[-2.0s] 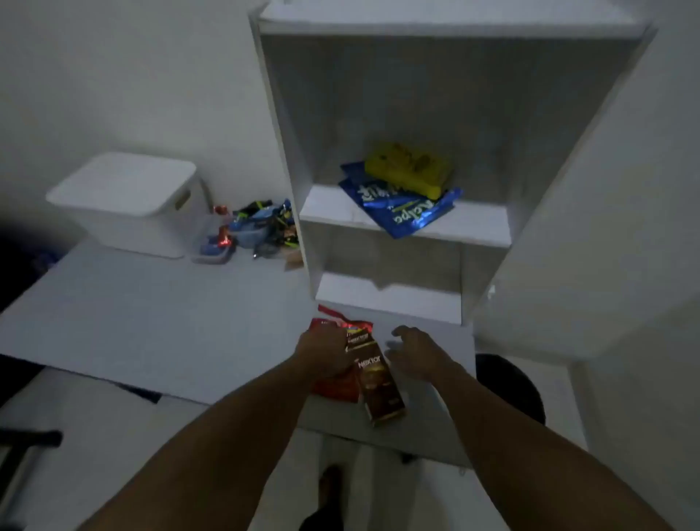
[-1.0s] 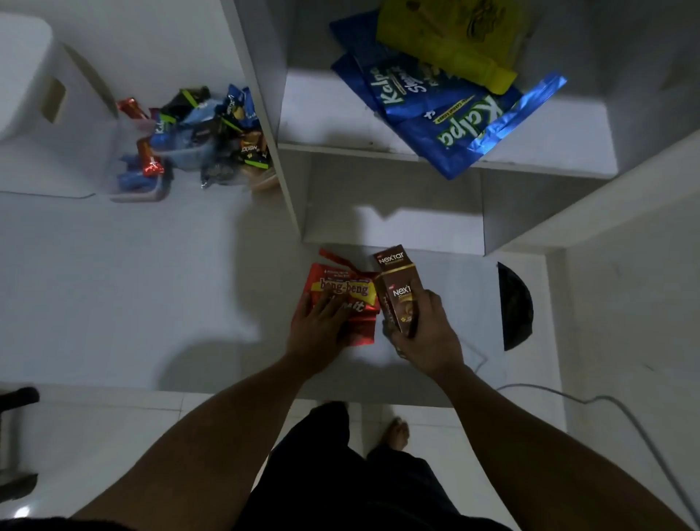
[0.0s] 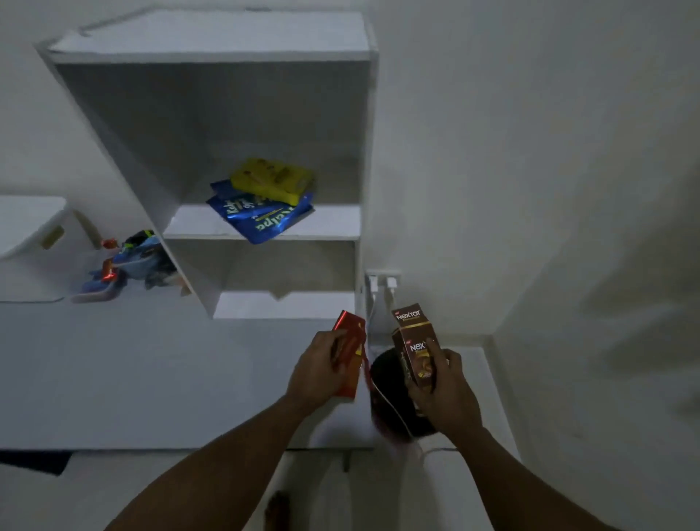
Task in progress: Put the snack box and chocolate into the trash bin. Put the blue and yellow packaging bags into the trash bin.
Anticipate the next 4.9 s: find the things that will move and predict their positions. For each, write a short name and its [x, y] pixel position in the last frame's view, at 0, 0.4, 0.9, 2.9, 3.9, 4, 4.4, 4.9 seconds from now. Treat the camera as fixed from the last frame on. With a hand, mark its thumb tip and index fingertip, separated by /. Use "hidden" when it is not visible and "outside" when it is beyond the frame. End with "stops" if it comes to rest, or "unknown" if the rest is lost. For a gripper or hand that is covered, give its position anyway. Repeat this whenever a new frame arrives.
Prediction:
red Beng-Beng chocolate packet: [349, 351] [420, 353] [426, 334] [400, 392] hidden hidden hidden hidden
brown Nextar snack box: [417, 345] [483, 348] [468, 327] [403, 377] [471, 359] [483, 356] hidden hidden
left hand: [355, 361]/[345, 333] [417, 367]/[414, 332] [435, 338]/[428, 330] [408, 396]/[397, 399] [405, 362]/[379, 366] [390, 361]/[360, 367] [268, 318]/[226, 309] [240, 193]/[213, 171]
right hand: [404, 379]/[430, 340] [473, 385]/[494, 348] [468, 350]/[475, 322] [400, 376]/[399, 374] [382, 330]/[368, 330] [375, 321]/[358, 318] [307, 269]/[291, 255] [282, 177]/[283, 183]

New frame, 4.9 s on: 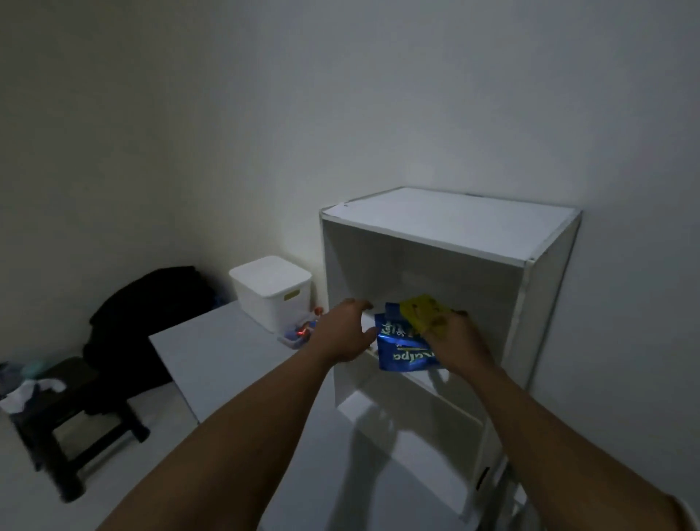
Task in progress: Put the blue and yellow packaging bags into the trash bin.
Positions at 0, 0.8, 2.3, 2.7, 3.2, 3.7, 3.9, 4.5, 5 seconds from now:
blue Kalpa packaging bags: [402, 345] [408, 345] [401, 322] [400, 306] [387, 305] [406, 404] [438, 465] outside outside
yellow snack package: [423, 314] [433, 309] [440, 292] [442, 289] [420, 297] [467, 418] [519, 465] outside outside
left hand: [378, 327]/[371, 302] [412, 355]/[413, 332] [397, 334]/[405, 312] [392, 314]/[393, 298] [382, 313]/[380, 277] [405, 415]/[391, 356] [436, 483]/[422, 415] outside/[523, 528] outside
right hand: [423, 327]/[426, 331] [426, 323]/[449, 317] [425, 303]/[455, 299] [431, 307]/[458, 306] [413, 317]/[438, 300] [460, 455]/[496, 420] [516, 515]/[553, 477] outside outside

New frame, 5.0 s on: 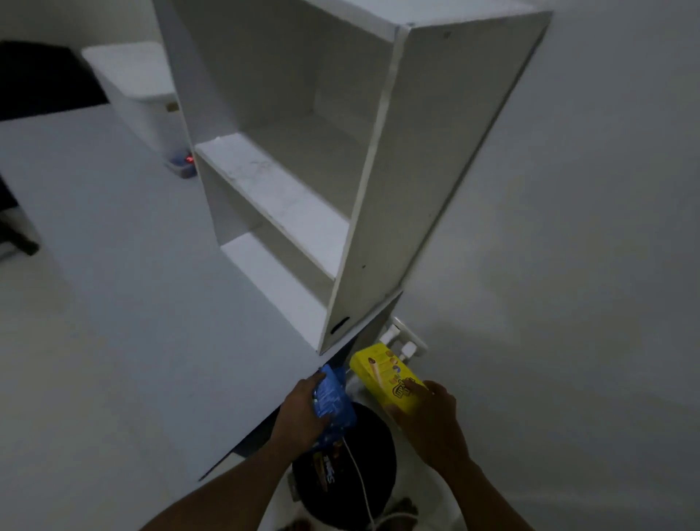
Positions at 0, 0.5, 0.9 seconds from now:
blue Kalpa packaging bags: [332, 403] [322, 434] [322, 463]
yellow snack package: [387, 379] [355, 384] [345, 418]
left hand: [334, 414]/[322, 372] [331, 446]/[299, 421] [335, 470]/[298, 470]
right hand: [388, 407]/[400, 384] [374, 399]/[365, 376] [358, 426]/[353, 414]

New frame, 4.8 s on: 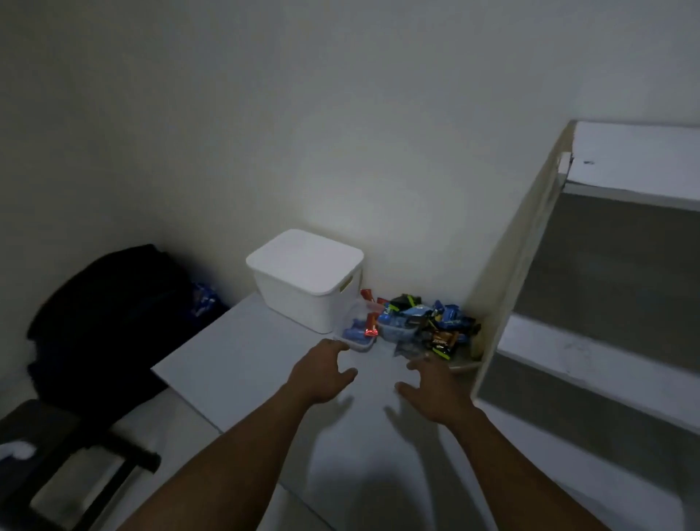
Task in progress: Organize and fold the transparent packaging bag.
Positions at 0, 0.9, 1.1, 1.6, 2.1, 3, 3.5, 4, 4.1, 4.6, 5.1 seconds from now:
clear zip bag with orange contents: hidden [457, 355] [457, 356] [432, 345] [407, 318] [400, 261] [401, 254] [398, 250] [397, 249] [395, 247] [395, 240]
left hand: [357, 368]/[345, 342] [454, 358]/[442, 363] [445, 362]/[444, 365] [432, 330]/[433, 330] [413, 297]/[428, 282] [403, 216]/[407, 220] [405, 206]/[412, 213] [405, 206]/[410, 212] [404, 206]/[409, 212] [403, 203]/[408, 208] [395, 194]/[398, 198]
right hand: [394, 382]/[406, 364] [457, 358]/[458, 355] [463, 357]/[444, 359] [448, 338]/[445, 339] [425, 304]/[418, 302] [410, 223]/[412, 226] [413, 211]/[411, 219] [416, 204]/[413, 209] [415, 203]/[412, 205] [421, 203]/[415, 205] [423, 193]/[414, 201]

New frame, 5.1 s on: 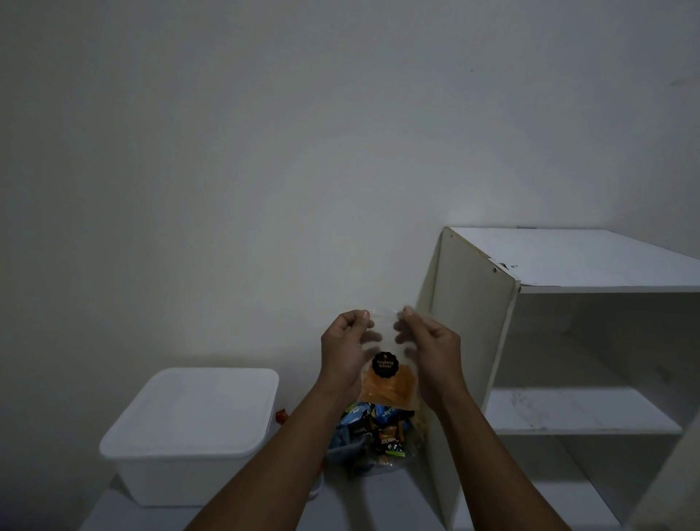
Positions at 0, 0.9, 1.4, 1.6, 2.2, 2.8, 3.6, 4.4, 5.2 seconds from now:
clear zip bag with orange contents: [387, 363] [392, 367] [391, 355] [389, 351] [390, 352] [387, 357] [411, 506] outside outside
left hand: [366, 314]/[372, 318] [377, 316]/[388, 323] [371, 302]/[381, 307] [368, 299]/[376, 305] [386, 304]/[387, 304] [362, 301]/[383, 306] [403, 505]/[382, 473] outside [399, 488]/[387, 467]
right hand: [406, 310]/[395, 320] [389, 320]/[385, 319] [399, 308]/[398, 307] [407, 302]/[400, 303] [411, 299]/[396, 309] [417, 301]/[393, 313] [429, 484]/[425, 504] outside [417, 475]/[421, 466]

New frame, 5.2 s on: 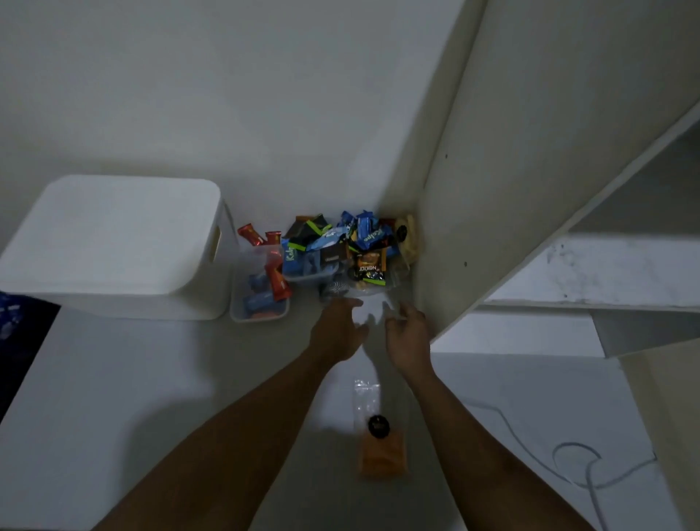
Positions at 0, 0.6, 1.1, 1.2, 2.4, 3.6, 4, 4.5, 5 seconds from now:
clear zip bag with dark contents: [348, 287] [362, 286] [368, 280] [371, 272] [315, 282] [300, 258] [294, 254] [290, 255] [282, 249]
left hand: [368, 324]/[359, 301] [369, 297]/[371, 283] [367, 290]/[373, 277] [368, 286]/[377, 275] [279, 223]/[267, 185] [239, 157]/[250, 177] [240, 160]/[251, 171] [238, 166]/[251, 170] [233, 160]/[239, 163]
right hand: [391, 316]/[399, 304] [383, 280]/[376, 276] [384, 270]/[374, 274] [382, 275]/[369, 280] [329, 228]/[320, 239] [287, 179]/[291, 178] [280, 166]/[282, 167] [261, 167]/[259, 169] [264, 151]/[254, 165]

